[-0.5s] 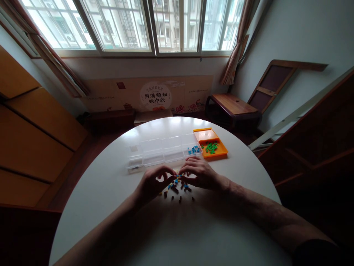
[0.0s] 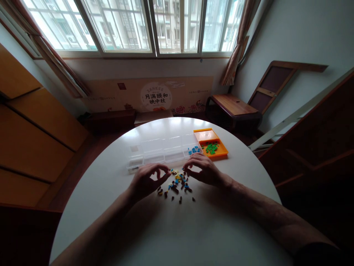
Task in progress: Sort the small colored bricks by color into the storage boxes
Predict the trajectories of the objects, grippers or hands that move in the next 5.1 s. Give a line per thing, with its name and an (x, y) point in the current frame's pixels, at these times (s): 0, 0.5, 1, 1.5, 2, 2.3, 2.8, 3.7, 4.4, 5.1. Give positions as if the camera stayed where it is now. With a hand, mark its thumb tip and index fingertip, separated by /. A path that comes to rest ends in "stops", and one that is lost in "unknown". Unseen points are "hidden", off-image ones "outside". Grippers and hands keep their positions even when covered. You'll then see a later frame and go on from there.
small blue brick: (184, 169) (196, 150) hidden hidden hidden hidden hidden hidden hidden hidden
small blue brick: hidden (165, 177) (167, 177) (175, 174) (178, 175) (190, 155) hidden hidden hidden hidden
small blue brick: (170, 185) (170, 185) (170, 185) (170, 185) (170, 185) (170, 185) (170, 187) (178, 178) (182, 172) (196, 151)
left hand: (170, 174)/(168, 174) (161, 174)/(163, 175) (164, 174)/(165, 175) (174, 176)/(174, 177) (174, 177)/(175, 176) (167, 177)/(167, 179) (170, 190)/(167, 189) (176, 180)/(174, 179) (174, 178)/(172, 178) (172, 191)/(176, 189)
right hand: (186, 169)/(185, 171) (197, 152)/(196, 151) (194, 156)/(192, 157) (181, 179)/(180, 176) (182, 176)/(181, 177) (192, 156)/(192, 157) (194, 154)/(193, 154) (180, 184)/(181, 179) (183, 173)/(184, 175) (197, 152)/(197, 152)

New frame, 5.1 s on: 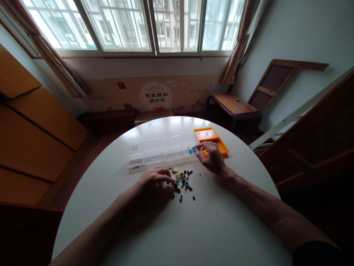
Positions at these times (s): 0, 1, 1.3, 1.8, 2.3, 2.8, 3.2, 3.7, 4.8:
small blue brick: hidden (175, 171) (179, 174) (181, 173) (196, 149) hidden hidden hidden hidden
small blue brick: hidden hidden hidden hidden hidden hidden (169, 173) (178, 174) (194, 150)
left hand: (173, 190)/(176, 187) (175, 173)/(174, 172) (179, 176)/(178, 175) (178, 176)/(178, 175) (168, 170)/(171, 169) (172, 173)/(172, 174) (169, 173)/(169, 175) (176, 176)/(176, 176) (172, 173)/(171, 175)
right hand: (197, 151)/(197, 150) (184, 173)/(183, 169) (182, 177)/(182, 174) (184, 173)/(183, 174) (197, 150)/(197, 148) (195, 153)/(193, 152) (194, 155)/(193, 153) (182, 176)/(182, 173) (195, 152)/(193, 152)

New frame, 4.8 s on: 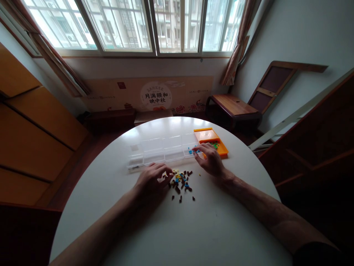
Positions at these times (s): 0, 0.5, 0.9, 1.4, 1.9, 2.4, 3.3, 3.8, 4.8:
small blue brick: hidden hidden hidden hidden (181, 171) (187, 158) hidden hidden hidden
small blue brick: hidden hidden hidden hidden hidden hidden (175, 172) (178, 175) (194, 150)
left hand: (172, 174)/(170, 176) (173, 178)/(173, 179) (172, 177)/(173, 178) (174, 179)/(173, 179) (174, 181)/(176, 181) (174, 180)/(174, 181) (173, 174)/(173, 174) stops
right hand: (195, 153)/(193, 152) (183, 177)/(182, 175) (183, 175)/(182, 177) (182, 176)/(182, 176) (184, 173)/(184, 174) (189, 159)/(187, 160) (183, 172)/(181, 169) (181, 177)/(181, 175) (196, 152)/(194, 151)

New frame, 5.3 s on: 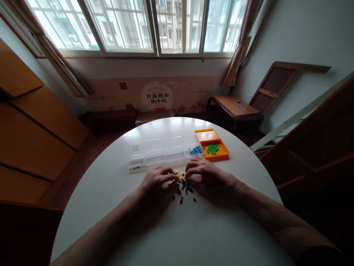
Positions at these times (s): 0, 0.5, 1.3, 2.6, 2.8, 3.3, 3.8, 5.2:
small blue brick: (185, 179) (184, 178) (184, 169) (194, 153) hidden hidden hidden hidden
small blue brick: hidden hidden hidden hidden hidden hidden (177, 174) (194, 153)
left hand: (176, 182)/(179, 182) (176, 181)/(178, 180) (176, 181)/(177, 180) (174, 182)/(177, 183) (173, 182)/(176, 182) (175, 180)/(175, 181) (174, 174)/(174, 175) (177, 179)/(179, 180)
right hand: (189, 182)/(187, 182) (187, 179)/(185, 180) (187, 170)/(187, 174) (195, 156)/(193, 154) (194, 157)/(193, 155) (194, 158)/(192, 157) (181, 178)/(183, 176) (195, 154)/(195, 154)

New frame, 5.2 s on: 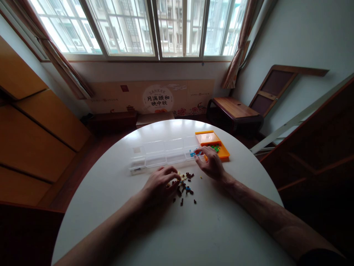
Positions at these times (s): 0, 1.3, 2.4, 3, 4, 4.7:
left hand: (178, 181)/(180, 181) (179, 182)/(180, 183) (181, 175)/(179, 178) (177, 173)/(178, 177) (179, 189)/(185, 187) (179, 189)/(182, 188)
right hand: (196, 156)/(196, 155) (195, 158)/(194, 158) (182, 176)/(185, 175) (186, 170)/(187, 171) (191, 189)/(191, 187) (191, 190)/(188, 190)

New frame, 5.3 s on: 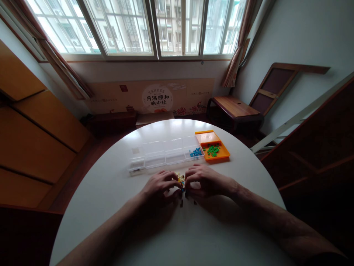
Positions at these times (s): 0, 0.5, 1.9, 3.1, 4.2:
small blue brick: (184, 189) (184, 190) (180, 181) (196, 154) hidden
right hand: (190, 191)/(187, 192) (189, 189)/(187, 189) (182, 183)/(182, 182) (196, 155)/(197, 157) (185, 185)/(183, 185)

